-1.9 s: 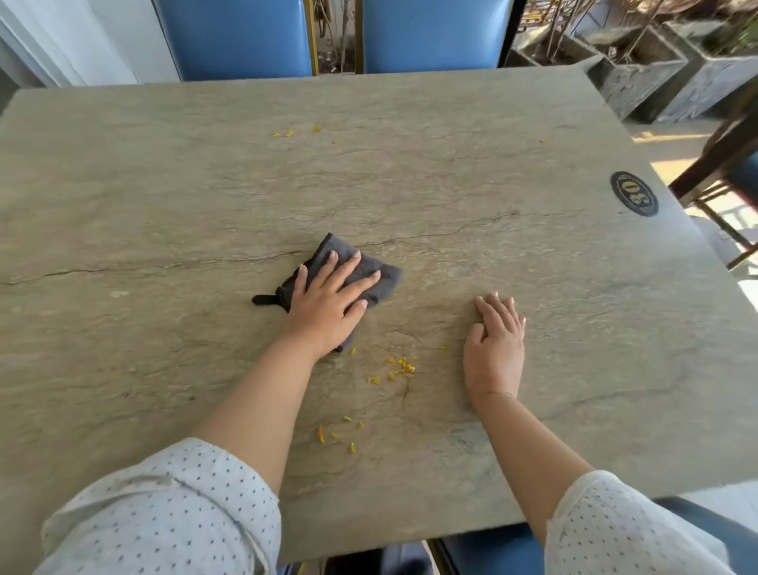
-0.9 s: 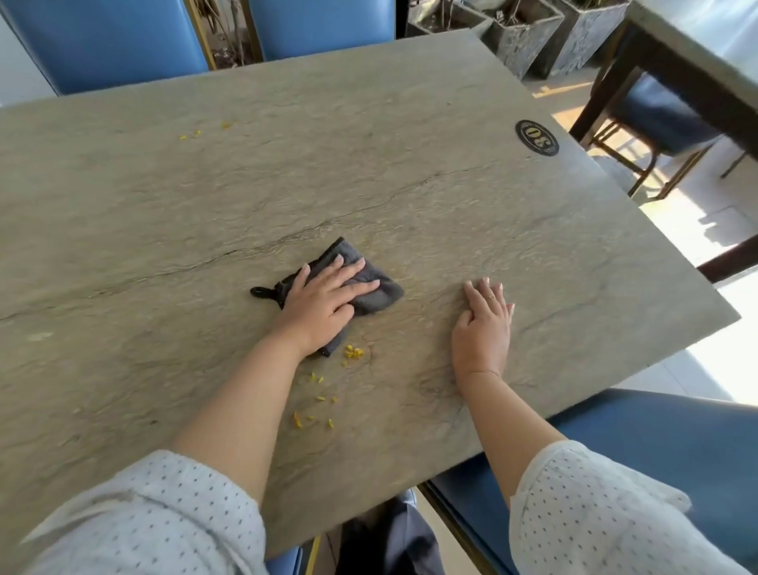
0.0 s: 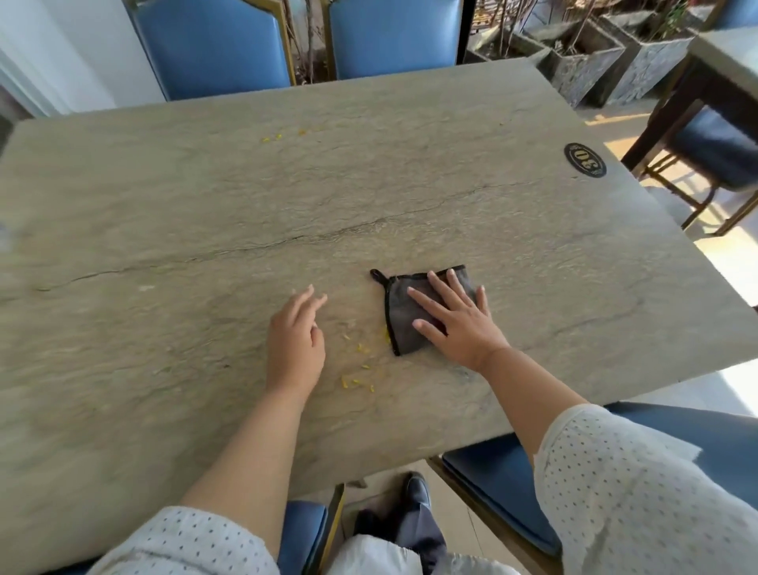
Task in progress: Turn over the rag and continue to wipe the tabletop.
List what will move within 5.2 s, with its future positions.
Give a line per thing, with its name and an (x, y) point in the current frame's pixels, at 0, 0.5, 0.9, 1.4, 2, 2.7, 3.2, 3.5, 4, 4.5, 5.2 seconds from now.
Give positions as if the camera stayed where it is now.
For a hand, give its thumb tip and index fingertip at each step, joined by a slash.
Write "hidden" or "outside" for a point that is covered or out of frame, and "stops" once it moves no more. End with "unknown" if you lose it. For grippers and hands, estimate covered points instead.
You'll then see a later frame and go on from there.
dark gray cleaning rag: (424, 308) (381, 332) (358, 301) (362, 332) (375, 334) (365, 399) (331, 383) (295, 455) (354, 427) (447, 341) (500, 273)
left hand: (306, 326)/(323, 298) (291, 349)/(287, 321) (290, 351)/(287, 319) (261, 369)/(264, 342) (290, 374)/(289, 342) (295, 372)/(295, 338) (260, 386)/(253, 356) (250, 380)/(251, 353) (282, 376)/(268, 348) (371, 351)/(367, 321) (424, 299)/(413, 270)
right hand: (415, 320)/(412, 287) (389, 330)/(392, 324) (355, 311)/(339, 283) (367, 333)/(347, 309) (388, 339)/(365, 318) (376, 420)/(346, 385) (332, 401)/(308, 367) (299, 482)/(262, 465) (336, 449)/(325, 407) (407, 355)/(427, 313) (474, 294)/(473, 258)

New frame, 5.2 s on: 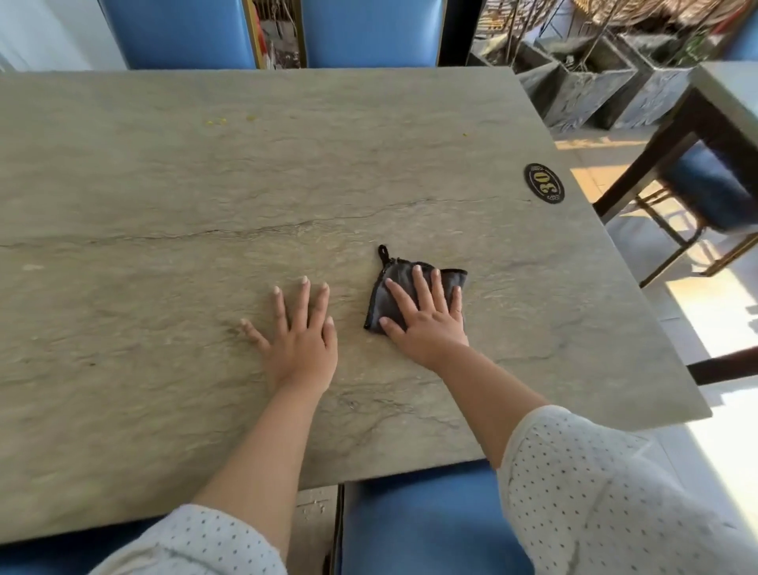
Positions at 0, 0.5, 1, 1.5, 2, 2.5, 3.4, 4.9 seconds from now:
dark gray cleaning rag: (415, 296) (462, 351) (474, 335) (469, 347) (475, 277) (520, 281) (476, 208) (493, 116)
left hand: (326, 316)/(320, 283) (380, 323)/(363, 294) (533, 337)/(501, 294) (533, 346)/(491, 301) (515, 258)/(484, 234) (546, 259)/(519, 242) (504, 194)/(470, 177) (460, 164)/(430, 164)
right hand: (382, 317)/(391, 277) (444, 386)/(434, 332) (554, 315)/(544, 284) (553, 316)/(546, 286) (571, 260)/(557, 236) (565, 240)/(546, 228) (515, 168)/(506, 171) (487, 120)/(472, 106)

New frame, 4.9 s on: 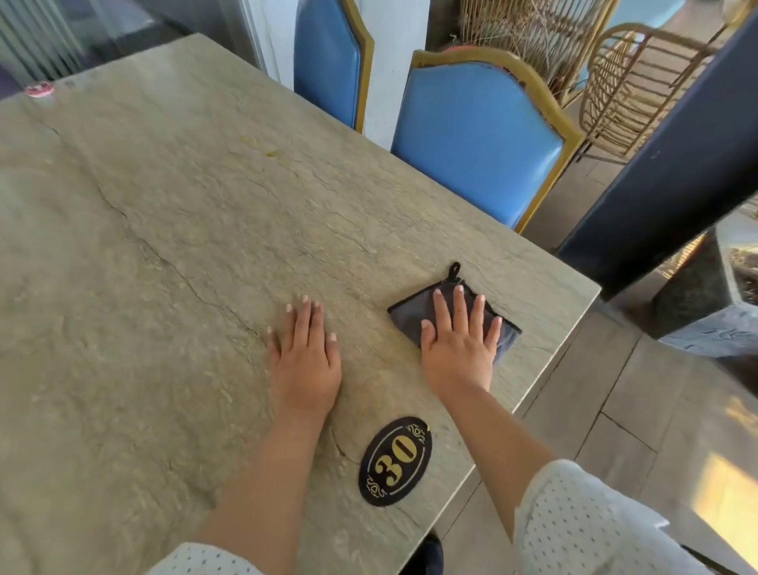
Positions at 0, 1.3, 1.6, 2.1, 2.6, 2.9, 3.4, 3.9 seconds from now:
dark gray cleaning rag: (455, 321) (517, 253) (453, 253) (391, 233) (370, 239) (346, 266) (297, 205) (298, 199)
left hand: (327, 335)/(313, 307) (403, 265)/(384, 248) (398, 265)/(387, 245) (312, 265)/(303, 244) (288, 264)/(284, 241) (262, 272)/(259, 241) (245, 248)/(225, 224) (239, 251)/(223, 226)
right hand: (432, 320)/(445, 290) (491, 249)/(508, 230) (433, 265)/(432, 238) (369, 240)/(373, 215) (345, 243)/(352, 217) (330, 284)/(325, 253) (276, 215)/(277, 191) (276, 207)/(276, 184)

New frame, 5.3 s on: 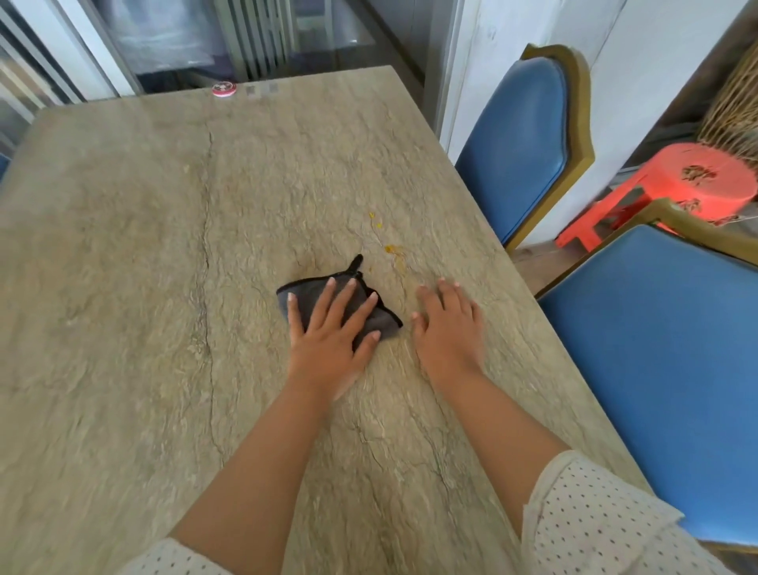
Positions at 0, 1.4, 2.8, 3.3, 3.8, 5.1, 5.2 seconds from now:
dark gray cleaning rag: (339, 308) (381, 243) (358, 212) (384, 215) (467, 268) (369, 302) (380, 321)
left hand: (374, 330)/(370, 293) (394, 260)/(411, 235) (289, 255)/(261, 234) (323, 246)/(310, 223) (341, 254)/(335, 237) (306, 344)/(297, 306) (304, 346)/(295, 307)
right hand: (419, 311)/(424, 284) (428, 293)/(433, 266) (330, 207)/(338, 185) (360, 210)/(366, 188) (437, 258)/(459, 234) (369, 306)/(337, 285) (382, 326)/(346, 310)

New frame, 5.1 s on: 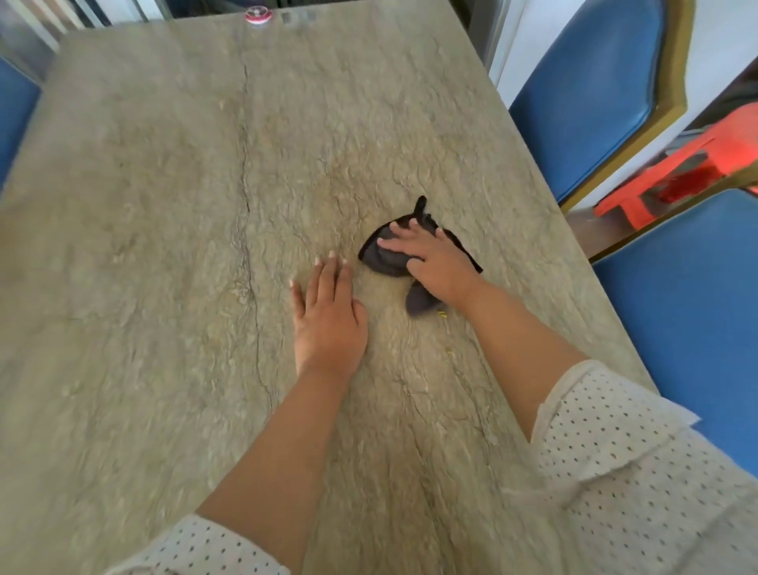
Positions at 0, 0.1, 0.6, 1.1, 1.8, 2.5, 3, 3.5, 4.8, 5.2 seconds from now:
dark gray cleaning rag: (415, 257) (426, 277) (428, 284) (501, 404) (482, 268) (465, 323) (452, 437) (516, 447) (606, 462) outside
left hand: (351, 296)/(342, 256) (348, 297)/(339, 258) (352, 297)/(343, 257) (407, 332)/(403, 296) (412, 331)/(406, 289) (405, 330)/(403, 290) (406, 383)/(413, 355) (591, 526)/(558, 434) (649, 523)/(644, 466) outside
right hand: (414, 261)/(382, 237) (427, 282)/(391, 264) (431, 289)/(391, 273) (523, 388)/(483, 381) (480, 273)/(453, 240) (461, 327)/(434, 286) (494, 429)/(467, 384) (662, 516)/(655, 463) outside outside

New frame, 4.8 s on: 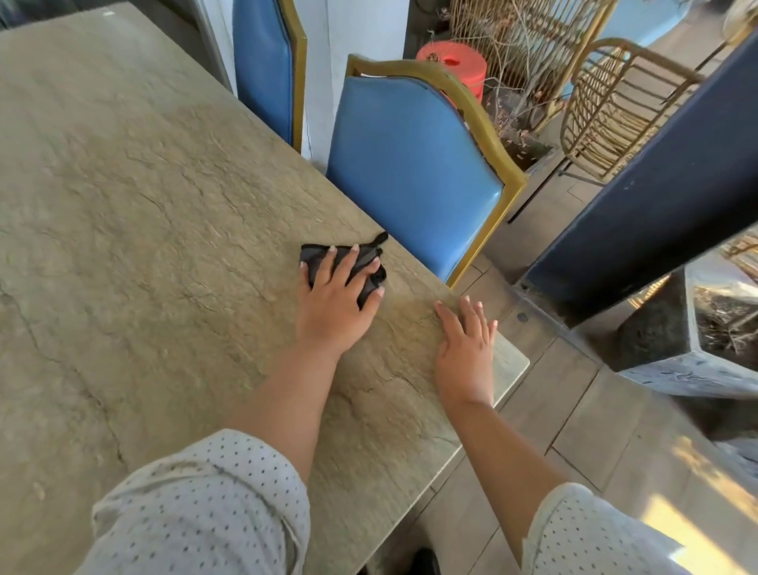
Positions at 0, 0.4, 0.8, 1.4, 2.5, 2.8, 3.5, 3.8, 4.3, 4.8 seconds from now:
dark gray cleaning rag: (345, 272) (404, 362) (403, 395) (374, 470) (471, 369) (432, 411) (402, 495) (364, 506) (305, 481) (310, 528)
left hand: (377, 289)/(372, 264) (440, 398)/(438, 358) (314, 396)/(323, 361) (273, 423)/(267, 382) (330, 428)/(316, 386) (328, 427)/(318, 386) (245, 541)/(264, 484) (237, 540)/(256, 481) (208, 529)/(222, 479) outside/(163, 559)
right hand: (457, 337)/(444, 298) (483, 347)/(458, 311) (373, 403)/(383, 351) (386, 479)/(347, 482) (460, 380)/(456, 334) (426, 424)/(408, 376) (410, 514)/(389, 456) (357, 523)/(347, 461) (304, 500)/(268, 458) (304, 545)/(272, 492)

